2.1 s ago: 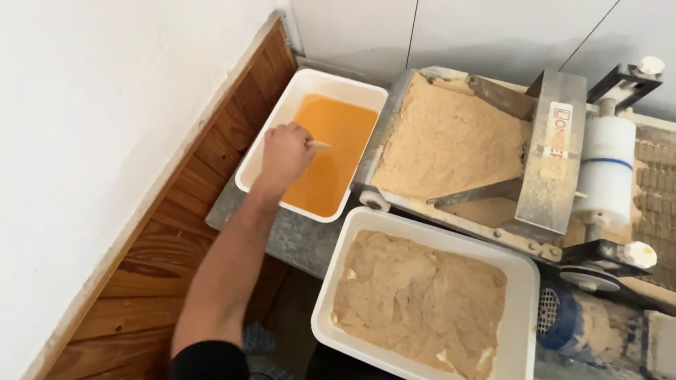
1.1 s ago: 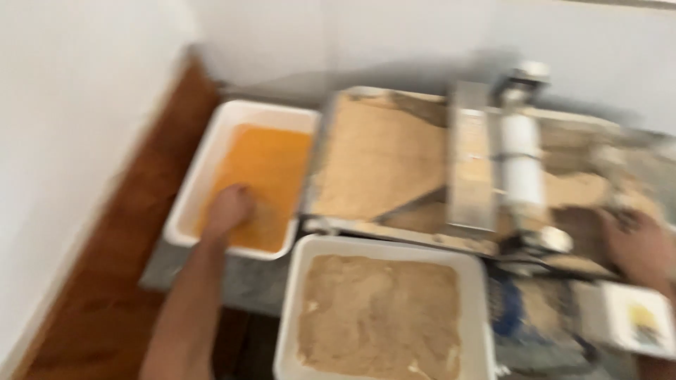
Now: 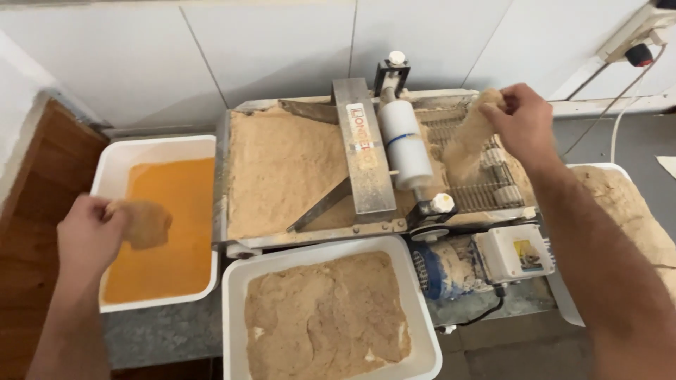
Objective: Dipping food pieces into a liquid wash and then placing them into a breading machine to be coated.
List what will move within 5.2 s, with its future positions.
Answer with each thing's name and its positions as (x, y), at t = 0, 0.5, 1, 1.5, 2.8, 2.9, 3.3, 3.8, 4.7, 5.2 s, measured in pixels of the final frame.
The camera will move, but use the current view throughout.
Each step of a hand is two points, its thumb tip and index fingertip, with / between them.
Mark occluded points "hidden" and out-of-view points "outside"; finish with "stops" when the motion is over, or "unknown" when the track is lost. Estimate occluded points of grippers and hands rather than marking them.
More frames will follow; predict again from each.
thin breaded cutlet: (144, 224) (261, 181) (415, 168) (488, 159) (488, 159) (488, 159) (488, 159) (488, 159) (503, 152) (448, 136)
long breaded cutlet: (468, 139) (495, 112) outside (634, 201) (583, 178) (583, 178) (583, 178) (583, 178) (583, 178) hidden
wide breaded cutlet: hidden hidden hidden hidden hidden hidden hidden (354, 271) (358, 268) (374, 319)
left hand: (119, 210)/(114, 217) (224, 151)/(218, 140) (265, 176)/(268, 160) (230, 205)/(223, 197) (393, 318)/(402, 314) (395, 310)/(402, 303) (336, 288)/(338, 267) (350, 285)/(332, 272) (359, 278)/(350, 268) (355, 315)/(353, 306)
right hand: (484, 106)/(495, 101) (528, 92)/(540, 83) outside outside (473, 169)/(497, 151) (474, 168)/(496, 153) (479, 167)/(500, 155) (476, 161)/(501, 157) (505, 138)/(516, 143) (451, 110)/(461, 100)

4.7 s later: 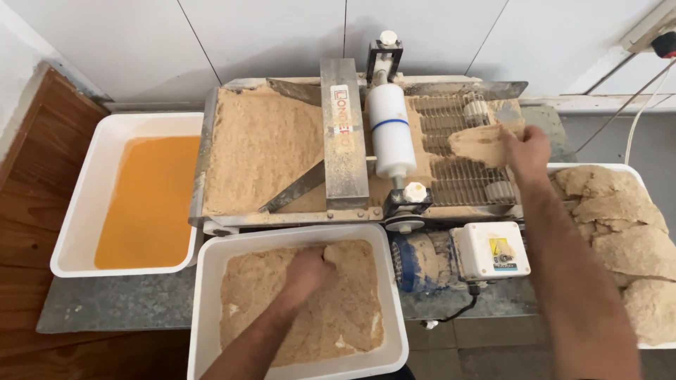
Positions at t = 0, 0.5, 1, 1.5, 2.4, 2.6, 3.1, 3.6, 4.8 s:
thin breaded cutlet: (483, 145) (417, 123) (277, 91) (302, 149) stops
wide breaded cutlet: (338, 256) (337, 308) (122, 208) (151, 197) (140, 228) (142, 213) (155, 217) (112, 211) (248, 142)
left hand: (335, 266)/(329, 255) (319, 302)/(319, 293) (124, 193)/(122, 182) (160, 215)/(163, 210) (140, 200)/(141, 199) (152, 219)/(155, 202) (160, 210)/(154, 217) (124, 201)/(119, 200) (219, 136)/(223, 133)
right hand: (501, 132)/(513, 137) (433, 97)/(446, 88) (296, 60)/(307, 59) (228, 137)/(231, 117) (351, 127)/(358, 120) (406, 134)/(407, 130) (449, 166)/(455, 163) (482, 172)/(503, 153) (470, 138)/(490, 147)

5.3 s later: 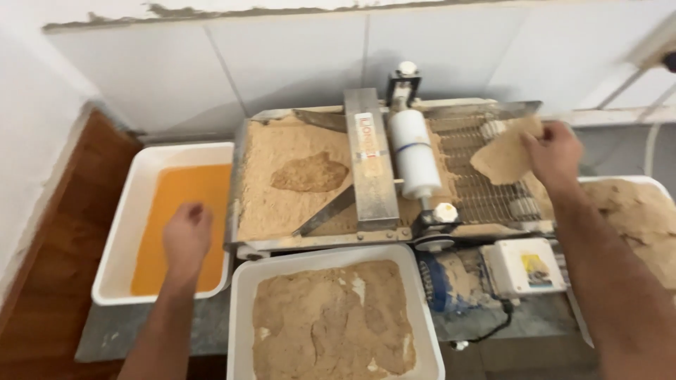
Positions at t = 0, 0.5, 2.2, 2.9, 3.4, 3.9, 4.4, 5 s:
thin breaded cutlet: (507, 153) (444, 131) (621, 187) (621, 195) stops
wide breaded cutlet: (309, 174) (309, 174) (309, 174) (309, 174) (488, 152) (470, 121) (336, 124) (469, 163)
left hand: (207, 212)/(203, 208) (210, 246)/(208, 245) (202, 231)/(197, 232) (209, 246)/(205, 240) (208, 246)/(205, 239) (209, 243)/(207, 238) (216, 244)/(215, 242) (203, 242)/(205, 239)
right hand: (523, 135)/(535, 133) (460, 118)/(468, 112) (608, 190)/(639, 171) (492, 163)/(513, 160) (510, 157)/(518, 167) (493, 106)/(504, 100) (333, 104)/(349, 93) (348, 122)/(353, 113)

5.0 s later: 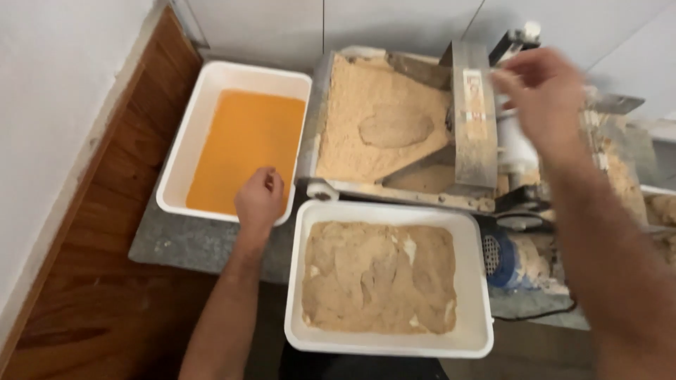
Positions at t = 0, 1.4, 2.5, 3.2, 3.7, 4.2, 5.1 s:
wide breaded cutlet: (396, 127) (396, 127) (396, 127) (396, 127) (600, 157) (568, 80) (405, 134)
small breaded cutlet: (431, 256) (477, 249) (425, 220) (265, 153) (272, 175) (268, 193) (241, 169)
left hand: (274, 175)/(274, 173) (455, 259)/(451, 251) (360, 208)/(358, 198) (259, 186)/(258, 180) (244, 160)/(241, 159) (246, 170)/(245, 164) (237, 152)/(235, 152)
right hand: (496, 77)/(505, 67) (587, 180)/(614, 170) (587, 181)/(614, 172) (586, 156)/(599, 166) (612, 145)/(628, 152) (568, 36)/(561, 36) (439, 87)/(447, 68)

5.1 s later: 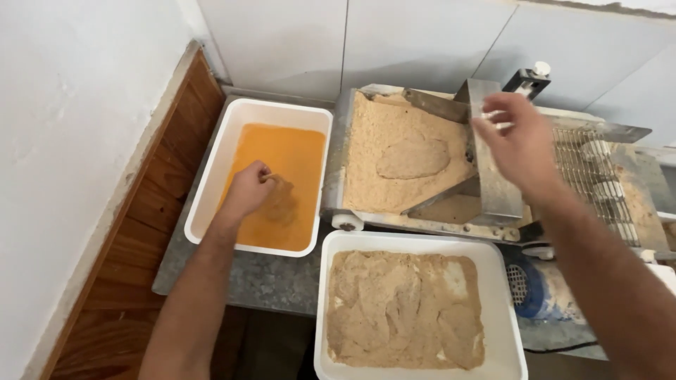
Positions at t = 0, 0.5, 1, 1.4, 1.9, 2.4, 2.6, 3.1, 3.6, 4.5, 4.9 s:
wide breaded cutlet: (413, 158) (413, 158) (413, 158) (413, 158) (413, 158) (413, 158) (413, 158) (413, 158) (584, 181) outside outside
small breaded cutlet: (279, 198) (277, 185) (286, 187) (292, 187) (330, 142) (400, 157) (410, 159) (439, 161) stops
left hand: (269, 181)/(267, 181) (268, 172)/(265, 163) (263, 171)/(263, 168) (262, 169)/(261, 164) (295, 128)/(293, 126) (359, 140)/(358, 138) (368, 147)/(368, 133) (305, 177)/(300, 168) (290, 208)/(286, 203) (307, 211)/(299, 211) unknown

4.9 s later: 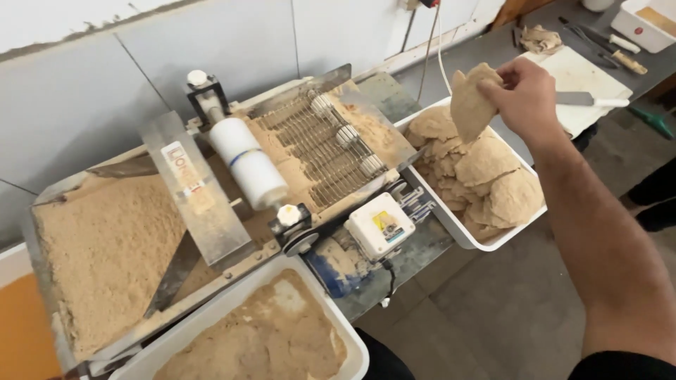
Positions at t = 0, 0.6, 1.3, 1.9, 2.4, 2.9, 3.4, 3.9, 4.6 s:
wide breaded cutlet: (472, 101) (442, 127) (442, 127) (442, 127) (442, 127) (442, 127) (442, 127) (442, 127) hidden
small breaded cutlet: (135, 255) (135, 255) (316, 154) (331, 125) (193, 140) (200, 207) (200, 207) (200, 207) hidden
thin breaded cutlet: (311, 358) (311, 358) (311, 358) (311, 358) (311, 358) (311, 358) (311, 358) (318, 346) outside
right hand: (483, 85)/(493, 83) (469, 109)/(480, 102) (338, 137)/(353, 140) (319, 102)/(330, 93) (128, 124)/(145, 119) (70, 232)/(70, 214) (302, 116)/(311, 112) (348, 154)/(357, 147) (341, 162)/(350, 145)

